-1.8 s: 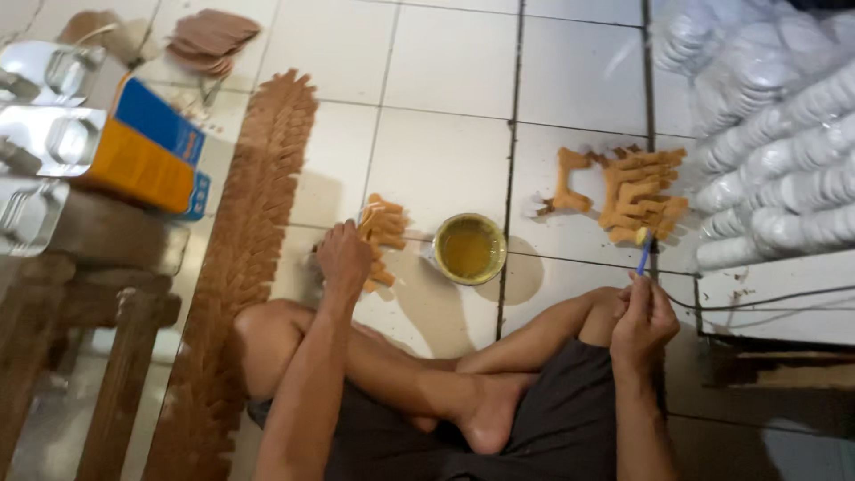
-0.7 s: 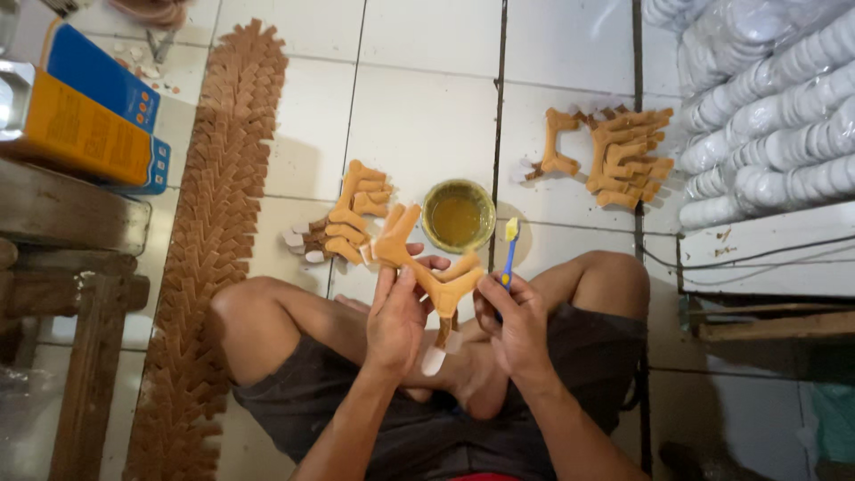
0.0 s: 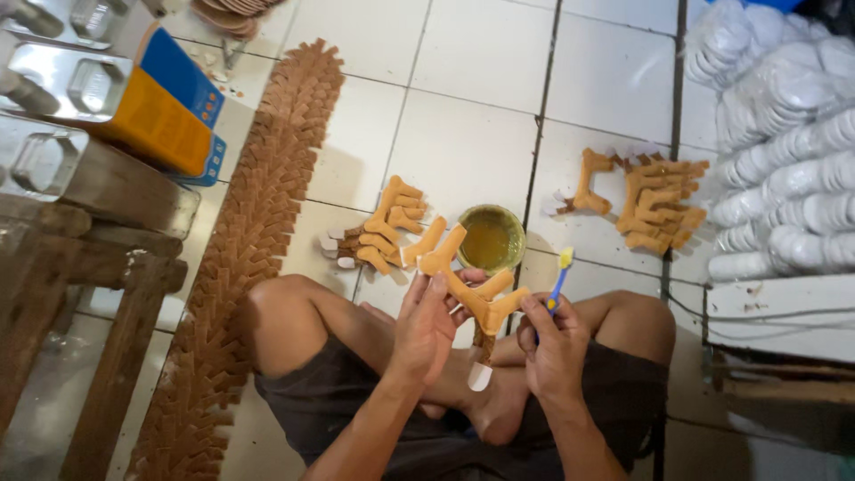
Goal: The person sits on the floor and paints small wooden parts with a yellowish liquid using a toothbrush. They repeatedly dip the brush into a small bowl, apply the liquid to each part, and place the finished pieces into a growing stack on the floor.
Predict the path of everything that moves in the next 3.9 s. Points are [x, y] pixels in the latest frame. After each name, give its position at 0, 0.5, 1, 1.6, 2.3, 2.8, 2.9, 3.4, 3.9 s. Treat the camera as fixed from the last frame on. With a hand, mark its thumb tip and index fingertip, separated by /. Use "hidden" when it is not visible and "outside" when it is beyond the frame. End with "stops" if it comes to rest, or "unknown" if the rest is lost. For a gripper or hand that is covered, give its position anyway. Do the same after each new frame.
blue and yellow toothbrush: [557, 286] [546, 295] [537, 304] [508, 260] [622, 269] [517, 304] [532, 298] [542, 313] [515, 322]
pair of tan branched pieces with white tabs: [461, 285] [460, 296] [466, 310] [401, 323] [419, 354] [457, 373] [452, 373] [448, 357] [456, 363]
left hand: [435, 275]/[455, 258] [450, 290]/[454, 266] [456, 305]/[464, 284] [383, 306]/[385, 296] [422, 318]/[420, 300] [465, 339]/[471, 301] [463, 337]/[469, 300] [450, 326]/[449, 282] [457, 324]/[456, 284]
right hand: [531, 302]/[529, 305] [525, 308]/[525, 310] [510, 320]/[507, 320] [517, 278]/[511, 264] [635, 294]/[635, 280] [541, 324]/[534, 299] [550, 324]/[544, 299] [562, 338]/[560, 318] [539, 340]/[534, 319]

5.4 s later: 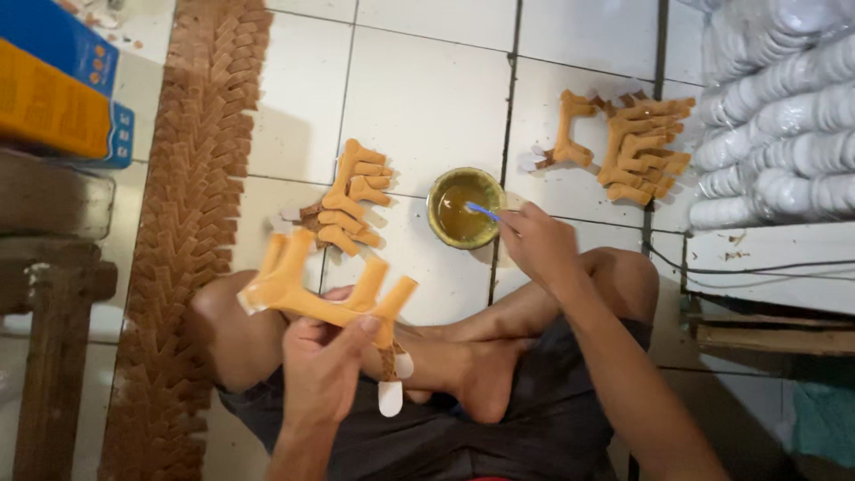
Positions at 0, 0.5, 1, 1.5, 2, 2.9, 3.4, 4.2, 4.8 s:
blue and yellow toothbrush: [492, 216] [571, 290] [516, 312] [562, 270] [522, 325] [543, 302] [546, 333] [572, 316] [632, 294]
pair of tan branched pieces with white tabs: [325, 306] [401, 296] [397, 314] [378, 311] [395, 318] [411, 302] [438, 288] [527, 263] [572, 223]
left hand: [369, 319]/[360, 286] [455, 325]/[453, 290] [453, 342]/[456, 306] [433, 328]/[433, 286] [449, 329]/[444, 285] [461, 313]/[451, 268] [482, 284]/[473, 257] [559, 279]/[552, 257] [557, 215]/[554, 218]
right hand: [504, 227]/[502, 221] [588, 313]/[591, 298] [540, 327]/[533, 308] [578, 292]/[575, 265] [539, 339]/[537, 320] [537, 331]/[523, 309] [530, 343]/[536, 301] [552, 313]/[552, 310] [612, 290]/[608, 278]

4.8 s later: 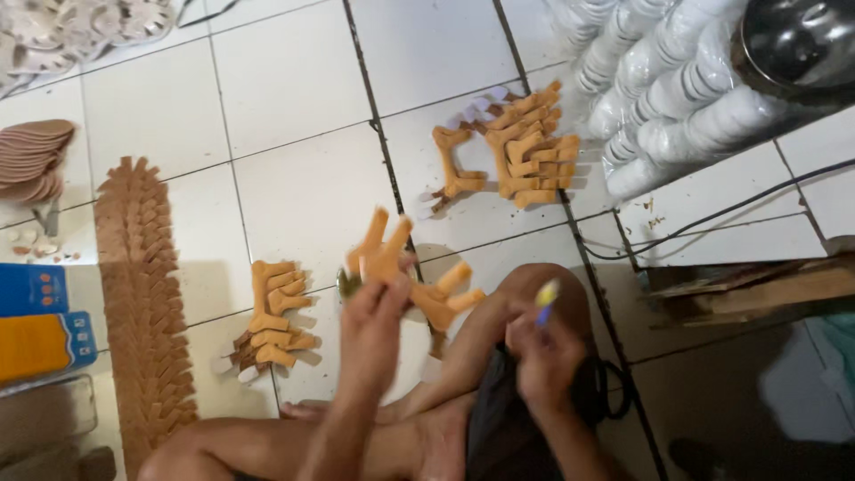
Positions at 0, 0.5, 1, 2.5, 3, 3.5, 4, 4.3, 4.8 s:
blue and yellow toothbrush: [544, 311] [585, 265] [579, 267] [569, 241] [546, 240] [531, 215] [399, 362] [388, 382] [384, 375]
pair of tan branched pieces with white tabs: [412, 286] [443, 190] [450, 176] [442, 172] stops
pair of tan branched pieces with white tabs: hidden hidden hidden [258, 312] [255, 317] [232, 322] [276, 391] [298, 399] [306, 409]
left hand: [404, 279]/[415, 277] [448, 181]/[443, 180] [454, 179]/[449, 175] [267, 296]/[252, 297] [253, 302]/[244, 311] [228, 307]/[219, 308] [271, 395]/[261, 365] [247, 406]/[279, 375] [224, 403]/[258, 388]
right hand: [521, 316]/[514, 303] [570, 277]/[552, 263] [564, 276]/[547, 262] [552, 255]/[540, 249] [531, 256]/[521, 252] [525, 230]/[523, 235] [380, 385]/[380, 351] [365, 397]/[369, 373] [371, 395]/[374, 375]

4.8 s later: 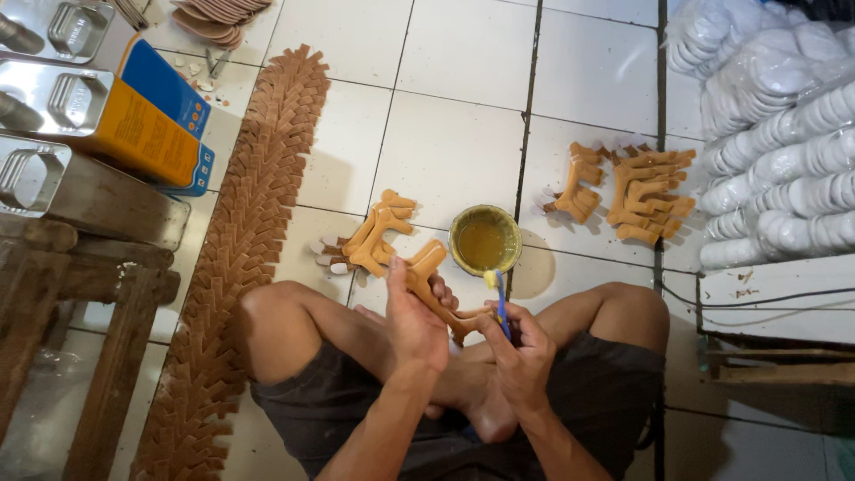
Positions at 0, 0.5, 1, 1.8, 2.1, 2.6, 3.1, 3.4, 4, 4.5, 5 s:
blue and yellow toothbrush: [502, 307] [510, 299] [509, 259] [583, 299] [516, 306] [521, 308] [511, 302] [518, 305] [537, 338] [503, 251] [606, 261]
pair of tan branched pieces with white tabs: [437, 302] [436, 300] [394, 296] [460, 352] [457, 372] [458, 377] [455, 341] [447, 340] [452, 327] [384, 302] [376, 293]
left hand: [390, 262]/[415, 265] [390, 273]/[415, 270] [373, 278]/[382, 279] [461, 317]/[464, 296] [459, 330]/[463, 302] [459, 338]/[467, 309] [447, 304]/[448, 275] [441, 303]/[443, 274] [438, 288]/[441, 267] [417, 305]/[420, 291] [407, 304]/[404, 274]
right hand: [486, 318]/[491, 305] [491, 316]/[490, 320] [515, 268]/[511, 255] [599, 324]/[604, 309] [539, 327]/[532, 303] [542, 326]/[538, 304] [530, 324]/[525, 302] [536, 325]/[528, 302] [512, 343]/[516, 328] [510, 260]/[506, 248] [616, 274]/[616, 257]

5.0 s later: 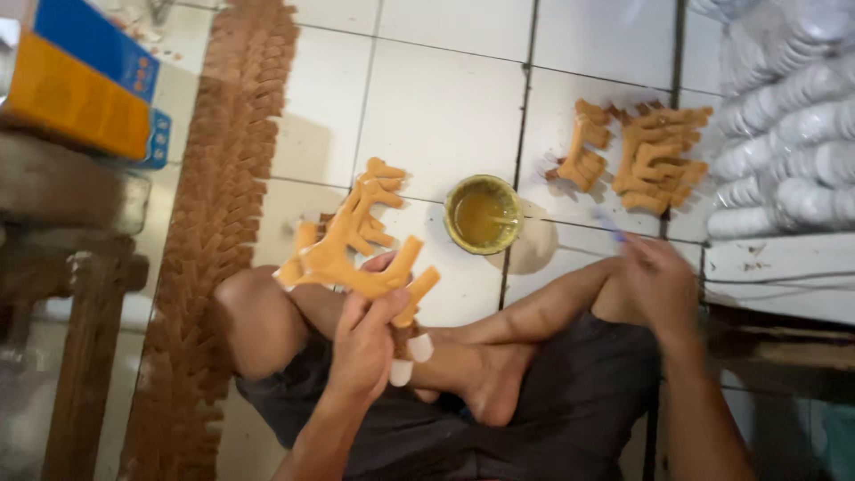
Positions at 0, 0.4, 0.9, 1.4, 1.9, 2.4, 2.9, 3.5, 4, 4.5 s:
blue and yellow toothbrush: [615, 232] [532, 284] [577, 290] [568, 284] [572, 280] [536, 290] [538, 289] [534, 284] [528, 298] [532, 282]
pair of tan branched pieces with white tabs: [362, 279] [435, 286] [461, 273] [455, 279] [465, 283] [447, 287] [450, 299] [422, 300] [419, 310] [422, 313]
left hand: [397, 291]/[392, 256] [472, 302]/[473, 271] [435, 278]/[437, 253] [448, 296]/[462, 253] [419, 264]/[477, 257] [473, 303]/[481, 277] [480, 309]/[494, 292] [470, 322]/[470, 302] [467, 337]/[472, 300] [469, 345]/[477, 308]
right hand: [625, 247]/[626, 229] [509, 308]/[506, 301] [543, 309]/[530, 310] [540, 304]/[530, 304] [545, 302]/[533, 300] [514, 304]/[510, 306] [510, 309]/[513, 298] [539, 310]/[530, 284] [544, 320]/[540, 298] [555, 312]/[549, 289]

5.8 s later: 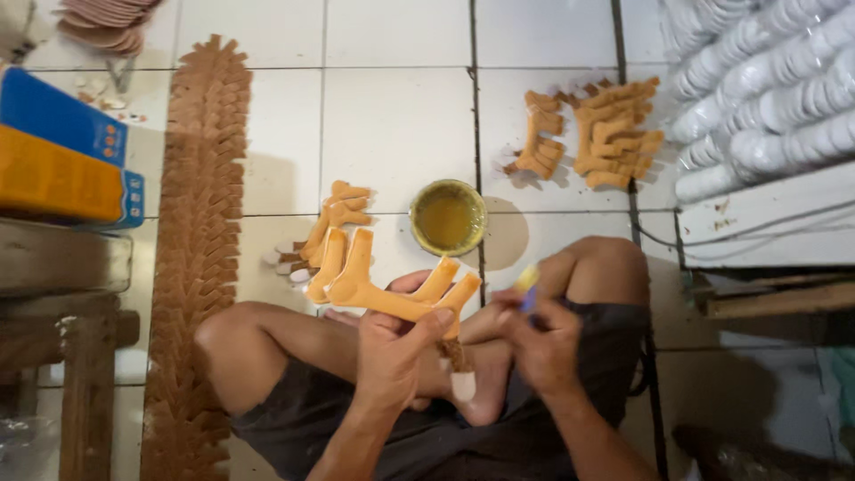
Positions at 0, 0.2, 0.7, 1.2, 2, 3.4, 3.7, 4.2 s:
blue and yellow toothbrush: [528, 298] [495, 319] [521, 298] [642, 234] [620, 244] [617, 240] [620, 234] [602, 208]
pair of tan branched pieces with white tabs: [389, 301] [410, 293] [481, 245] [532, 129] [549, 114] [544, 119] stops
left hand: [444, 312]/[435, 274] [453, 302]/[443, 270] [474, 252]/[492, 235] [501, 153]/[502, 142] [528, 138]/[529, 123] [529, 136]/[520, 128] [518, 129]/[508, 124] [390, 152]/[381, 140]
right hand: [507, 314]/[503, 298] [472, 330]/[472, 319] [499, 304]/[502, 301] [632, 247]/[620, 232] [616, 252]/[595, 241] [610, 245]/[593, 235] [614, 241]/[598, 231] [609, 228]/[597, 216]

